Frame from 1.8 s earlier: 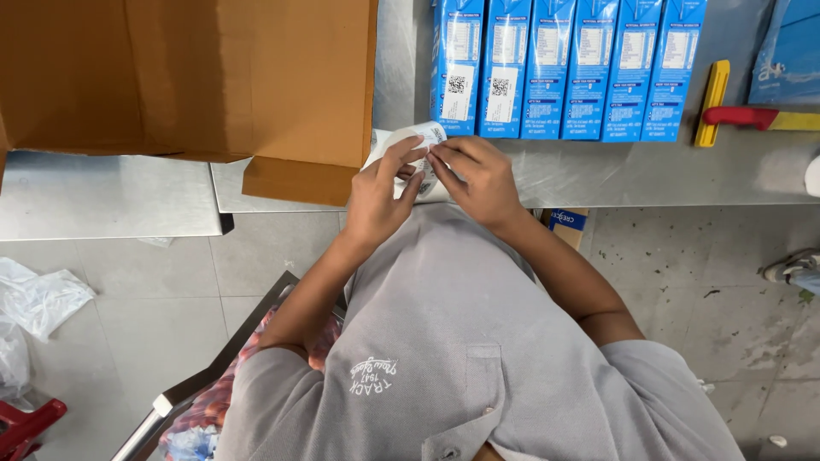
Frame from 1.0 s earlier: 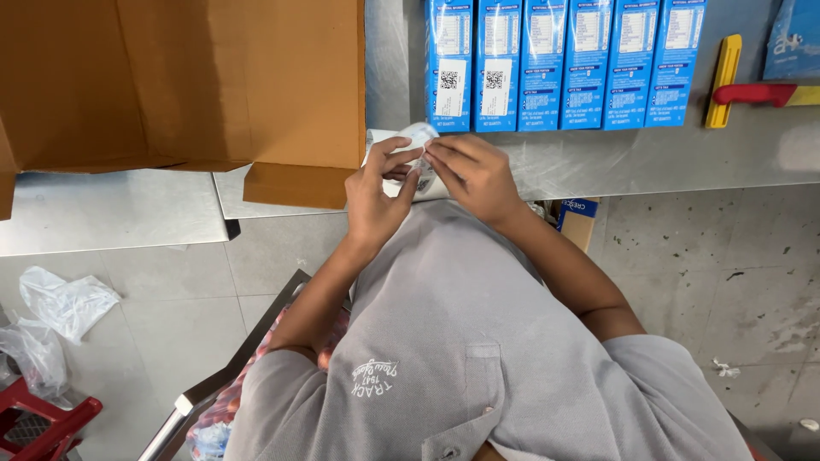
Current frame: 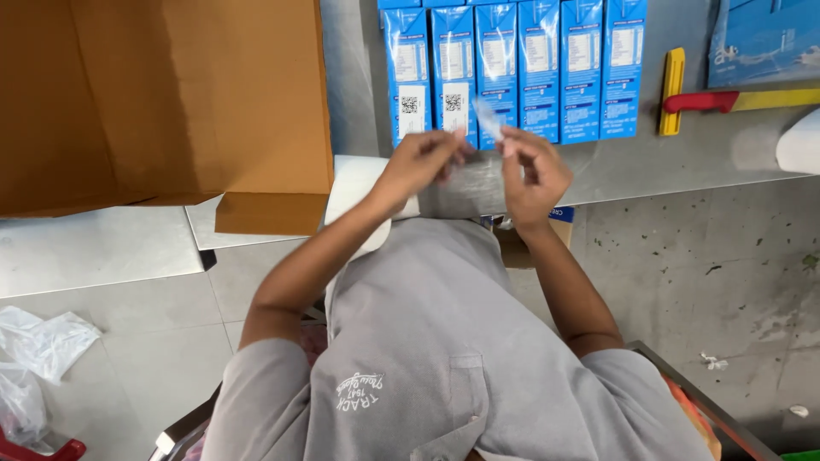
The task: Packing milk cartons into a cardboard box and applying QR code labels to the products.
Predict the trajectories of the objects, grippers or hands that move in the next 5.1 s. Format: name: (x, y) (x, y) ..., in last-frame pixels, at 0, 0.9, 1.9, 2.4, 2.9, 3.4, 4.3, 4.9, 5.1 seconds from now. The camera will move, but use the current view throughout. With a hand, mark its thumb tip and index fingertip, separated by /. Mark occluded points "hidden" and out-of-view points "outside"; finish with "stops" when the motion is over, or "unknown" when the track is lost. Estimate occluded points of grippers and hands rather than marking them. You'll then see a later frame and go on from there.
roll of QR label strip: (359, 192) (359, 192) (375, 219) (367, 223) (364, 193) (365, 188) (365, 187) (407, 208) (407, 208)
white QR code label: (488, 120) (497, 112) (506, 112) stops
white QR code label: hidden hidden hidden hidden (362, 188) (364, 161) (413, 110) (500, 139) (520, 132)
left hand: (466, 140)/(469, 153) (499, 96)/(495, 87) (362, 264)/(369, 251) (331, 197)/(332, 192) (293, 185)/(283, 180) (358, 194)/(355, 184) (338, 200)/(329, 180) (488, 112)/(489, 125) (519, 110)/(514, 110)
right hand: (515, 141)/(512, 138) (509, 138)/(510, 131) (421, 225)/(393, 212) (388, 258)/(393, 251) (400, 175)/(395, 181) (389, 169)/(394, 154) (453, 95)/(447, 98) (517, 163)/(519, 160) (533, 161)/(536, 157)

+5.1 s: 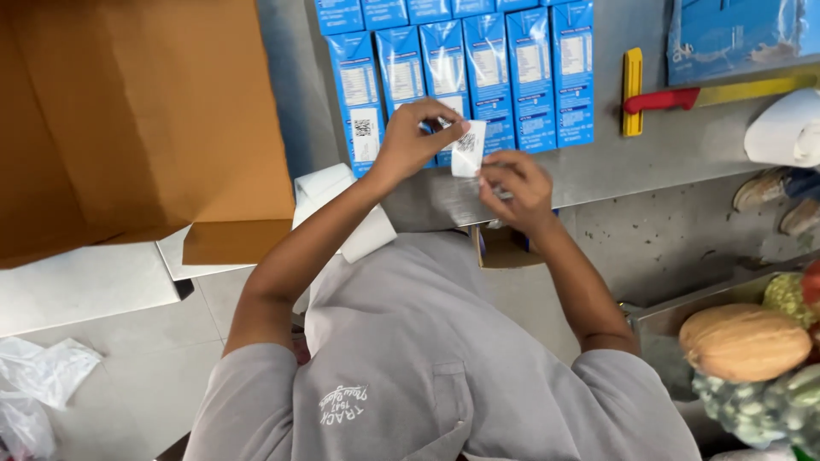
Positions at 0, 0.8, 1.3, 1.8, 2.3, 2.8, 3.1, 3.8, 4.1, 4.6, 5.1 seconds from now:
roll of QR label strip: (361, 228) (361, 228) (361, 228) (338, 206) (311, 221) (300, 206) (294, 218) (371, 191) stops
white QR code label: (468, 149) (496, 123) stops
white QR code label: hidden hidden hidden (337, 227) (319, 204) (322, 205) (387, 138) (509, 153) (536, 124) (536, 120) (547, 120)
left hand: (466, 128)/(463, 127) (483, 98)/(473, 70) (323, 185)/(310, 193) (342, 252)/(333, 236) (337, 222)/(330, 214) (332, 225)/(329, 221) (300, 211)/(272, 199) (504, 131)/(501, 134) (534, 111)/(529, 100) (531, 111)/(525, 95) (360, 117)/(347, 104)
right hand: (484, 176)/(485, 172) (506, 163)/(506, 147) (466, 142)/(485, 123) (352, 166)/(358, 130) (323, 232)/(319, 222) (331, 231)/(329, 221) (423, 125)/(420, 126) (522, 180)/(526, 178) (548, 152)/(553, 145) (549, 152)/(552, 140) (519, 127)/(551, 81)

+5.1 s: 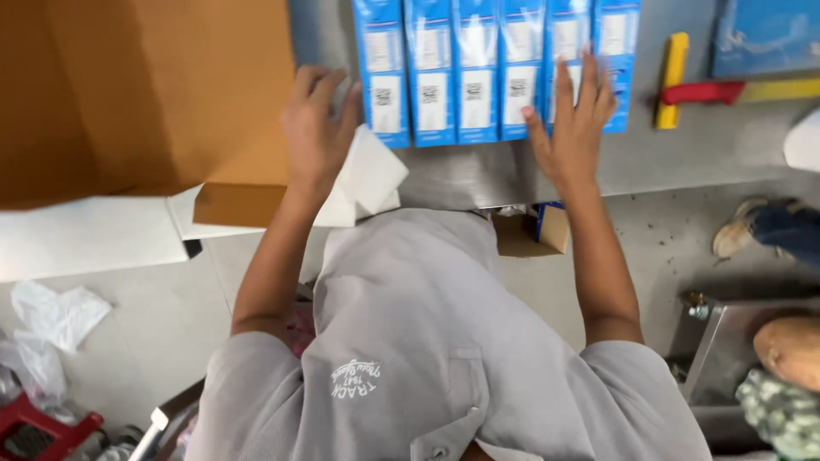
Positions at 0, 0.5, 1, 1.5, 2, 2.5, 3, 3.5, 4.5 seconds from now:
roll of QR label strip: (365, 179) (316, 194) (298, 202) (303, 189) (334, 185) (326, 149) (326, 149) (326, 149) (340, 168)
white QR code label: hidden hidden (283, 168) (279, 173) (312, 161) (471, 113) (606, 95) (616, 80) (576, 91)
left hand: (358, 87)/(345, 72) (307, 172)/(314, 174) (322, 168)/(320, 161) (320, 177)/(320, 166) (320, 173)/(318, 164) (453, 115)/(462, 125) (586, 85)/(579, 78) (597, 77)/(593, 53) (317, 135)/(307, 120)
right hand: (526, 111)/(563, 62) (360, 154)/(365, 150) (329, 165)/(328, 148) (328, 178)/(324, 166) (362, 137)/(363, 134) (505, 129)/(505, 128) (589, 138)/(594, 134) (599, 126)/(605, 120) (581, 104)/(620, 59)

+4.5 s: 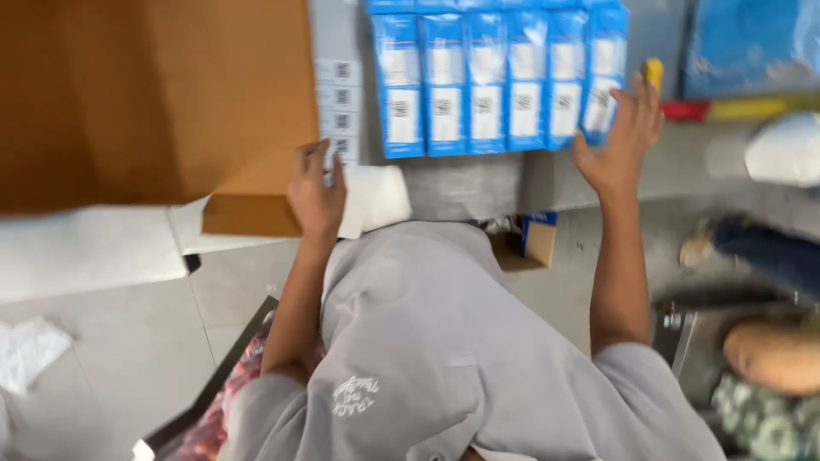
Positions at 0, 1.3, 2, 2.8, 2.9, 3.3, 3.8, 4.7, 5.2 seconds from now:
roll of QR label strip: (359, 186) (358, 192) (394, 208) (369, 191) (366, 188) (336, 179) (291, 162) (357, 181) (362, 204)
white QR code label: hidden hidden hidden (347, 129) (337, 124) (292, 121) (231, 109) (362, 139) (368, 144)
left hand: (336, 154)/(327, 140) (351, 188)/(345, 169) (357, 245)/(372, 249) (361, 172)/(340, 136) (354, 169)/(336, 139) (316, 160)/(285, 129) (255, 139)/(187, 102) (349, 174)/(343, 153) (348, 176)/(353, 163)
right hand: (578, 130)/(612, 92) (361, 193)/(368, 169) (387, 171)/(386, 161) (386, 161)/(394, 134) (433, 145)/(457, 115) (529, 197)/(558, 183) (393, 175)/(404, 177) (381, 162)/(391, 132) (359, 177)/(355, 167)

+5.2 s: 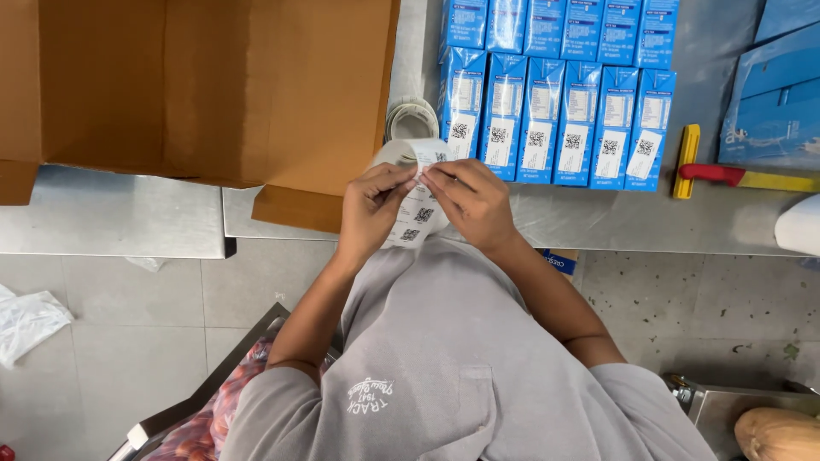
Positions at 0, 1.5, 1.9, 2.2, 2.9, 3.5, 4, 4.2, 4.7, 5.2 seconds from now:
roll of QR label strip: (415, 211) (410, 188) (410, 188) (410, 188) (449, 193) (432, 207) (422, 216) (422, 215) (419, 189) (441, 206)
white QR code label: (430, 156) (483, 77) (472, 38) (471, 33) stops
white QR code label: hidden (406, 158) (406, 158) (406, 158) (422, 158) (435, 159) (431, 164) (426, 168) (464, 140) (496, 106)
white QR code label: hidden (408, 173) (408, 173) (408, 173) (424, 182) (437, 191) hidden hidden hidden hidden
left hand: (411, 182)/(418, 171) (486, 41)/(484, 38) outside outside (500, 248)/(473, 211) (429, 186)/(430, 172) (423, 199)/(418, 192) (424, 206)/(423, 194) (405, 193)/(397, 175) (476, 78)/(479, 100)
right hand: (425, 183)/(426, 172) (507, 88)/(506, 83) (492, 47)/(489, 42) (491, 58)/(486, 43) (509, 97)/(514, 72) (459, 196)/(477, 155) (432, 196)/(431, 183) (437, 202)/(431, 188) (494, 129)/(488, 130) (517, 124)/(520, 122)

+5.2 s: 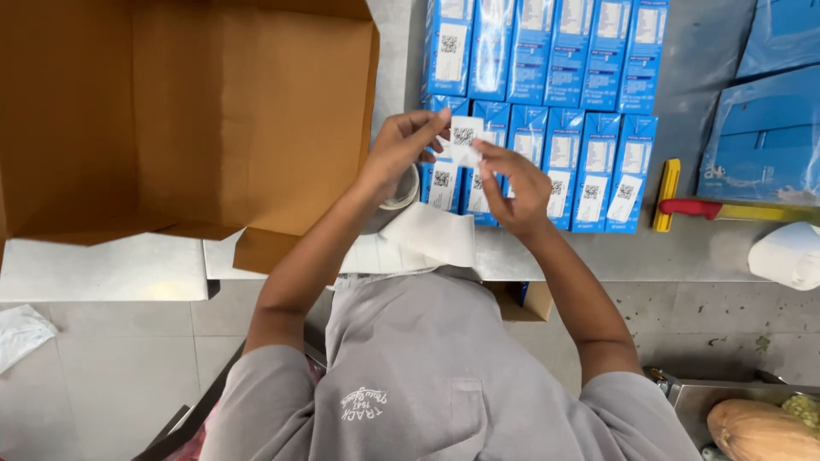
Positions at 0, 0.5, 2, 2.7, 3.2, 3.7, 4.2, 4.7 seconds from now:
roll of QR label strip: (416, 233) (416, 233) (426, 209) (416, 206) (420, 218) (416, 236) (415, 236) (419, 230)
white QR code label: (465, 141) (488, 66) hidden hidden hidden hidden hidden (493, 58)
white QR code label: hidden hidden hidden (407, 228) (402, 237) (414, 225) (421, 223) (518, 142)
left hand: (443, 116)/(449, 135) (490, 46)/(486, 37) (438, 291)/(424, 238) (404, 252)/(399, 242) (412, 259)/(407, 248) (419, 248)/(410, 235) (424, 248)/(418, 237) (419, 202)/(400, 164)
right hand: (485, 163)/(487, 161) (500, 95)/(502, 90) (445, 197)/(450, 197) (400, 260)/(399, 246) (415, 252)/(410, 245) (422, 245)/(418, 233) (433, 237)/(430, 230) (533, 165)/(529, 160)

